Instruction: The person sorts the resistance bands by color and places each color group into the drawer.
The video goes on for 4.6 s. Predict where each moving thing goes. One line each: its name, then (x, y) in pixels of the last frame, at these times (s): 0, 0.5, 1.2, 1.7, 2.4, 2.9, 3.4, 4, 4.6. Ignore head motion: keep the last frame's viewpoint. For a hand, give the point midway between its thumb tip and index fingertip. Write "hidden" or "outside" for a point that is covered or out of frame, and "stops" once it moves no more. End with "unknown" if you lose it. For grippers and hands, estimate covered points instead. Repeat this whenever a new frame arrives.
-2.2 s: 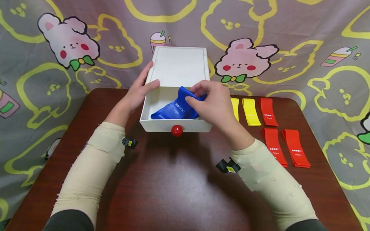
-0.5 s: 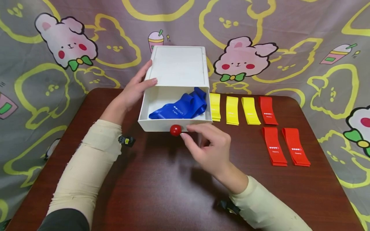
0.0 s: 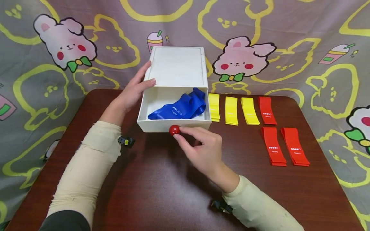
white drawer with red knob: (174, 122) (173, 120) (173, 107) (174, 100) (176, 95) stops
white drawer with red knob: hidden hidden (169, 113) (169, 113) (169, 113) (169, 113) (174, 108) (175, 109) (175, 113)
right hand: (177, 133) (174, 131) (174, 114) (175, 105) (175, 97) (177, 100) (176, 112) (175, 112) (174, 119)

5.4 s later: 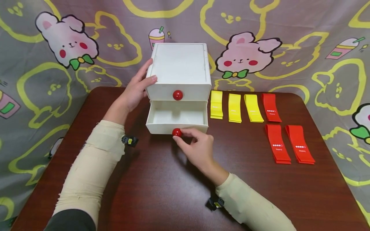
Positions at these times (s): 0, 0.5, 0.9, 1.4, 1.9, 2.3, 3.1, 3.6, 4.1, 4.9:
right hand: (176, 135) (177, 146) (177, 148) (187, 151) (212, 148) (232, 140) (269, 127) (276, 127) (275, 124) (275, 129)

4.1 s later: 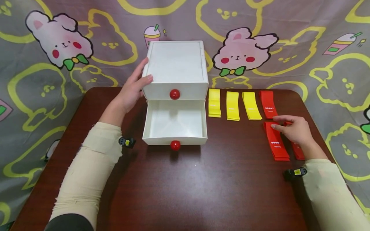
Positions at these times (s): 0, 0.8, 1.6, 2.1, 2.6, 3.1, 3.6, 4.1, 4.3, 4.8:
red resistance band: (276, 141) (275, 143) (271, 141) (262, 129) (254, 108) (228, 96) (190, 105) (165, 119) (164, 123) (176, 123)
right hand: (274, 121) (274, 127) (278, 128) (278, 119) (275, 97) (250, 80) (205, 89) (174, 107) (172, 112) (181, 111)

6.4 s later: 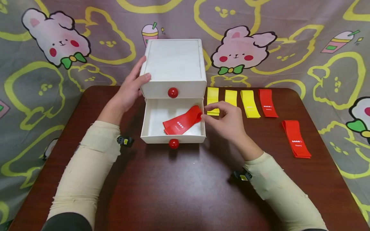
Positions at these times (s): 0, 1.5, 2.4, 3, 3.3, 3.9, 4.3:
red resistance band: (296, 139) (296, 139) (296, 139) (294, 138) (294, 139) (288, 134) (273, 131)
right hand: (204, 112) (273, 114) (288, 118) (292, 123) (294, 124) (294, 122) (288, 119)

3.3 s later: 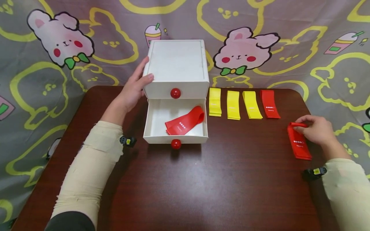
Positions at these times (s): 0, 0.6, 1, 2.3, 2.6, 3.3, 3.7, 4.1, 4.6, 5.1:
red resistance band: (298, 141) (291, 136) (279, 132) (243, 116) (235, 107) (194, 105) (165, 117) (166, 119) (174, 119) (178, 120)
right hand: (297, 126) (297, 123) (291, 120) (262, 107) (256, 98) (210, 91) (174, 105) (173, 108) (182, 106) (190, 107)

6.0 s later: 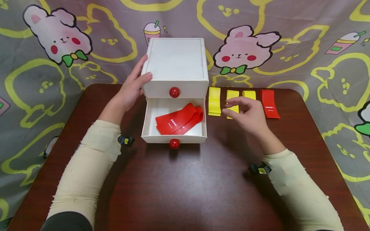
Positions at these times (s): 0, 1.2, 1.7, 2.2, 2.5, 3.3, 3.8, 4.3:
right hand: (226, 106) (267, 83) (270, 84) (270, 87) (272, 88) (269, 92) (270, 93) (274, 92)

